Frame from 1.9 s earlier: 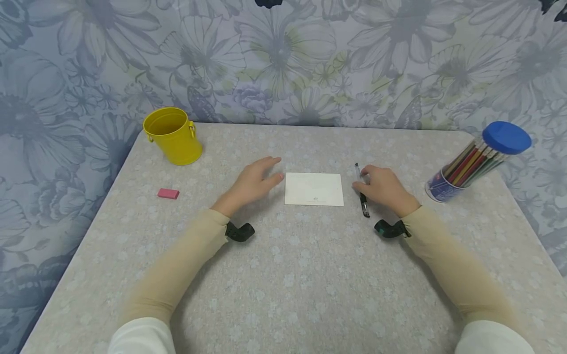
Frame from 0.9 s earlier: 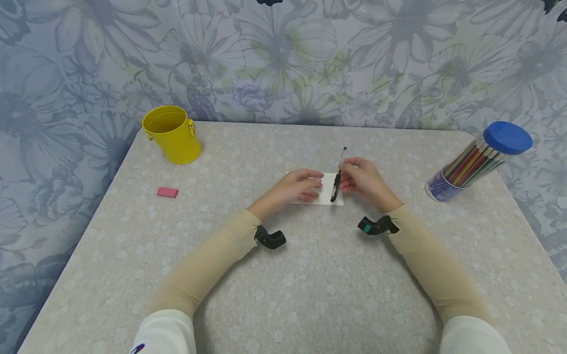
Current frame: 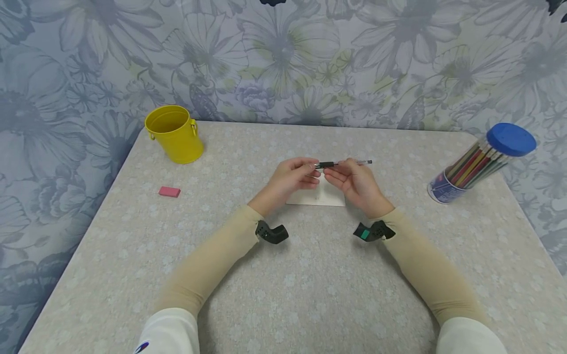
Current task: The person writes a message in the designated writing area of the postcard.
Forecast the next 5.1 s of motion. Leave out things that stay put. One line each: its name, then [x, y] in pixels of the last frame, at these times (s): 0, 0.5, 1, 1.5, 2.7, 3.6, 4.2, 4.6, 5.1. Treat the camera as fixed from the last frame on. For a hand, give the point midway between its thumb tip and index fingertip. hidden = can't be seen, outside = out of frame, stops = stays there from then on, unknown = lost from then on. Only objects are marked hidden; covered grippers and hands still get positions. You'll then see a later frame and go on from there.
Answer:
clear pen with black grip: [342, 163] [339, 165] [344, 162] [353, 163] [354, 165] [358, 162] [333, 157] [323, 165] [319, 168]
clear pen cap with black clip: [315, 166] [307, 163] [304, 160] [271, 165] [272, 159] stops
left hand: [310, 164] [306, 162] [302, 161] [268, 165] [263, 152] [262, 153] [280, 186] [282, 191] unknown
right hand: [332, 164] [329, 162] [325, 159] [335, 160] [336, 162] [339, 157] [308, 160] [300, 170] [297, 172]

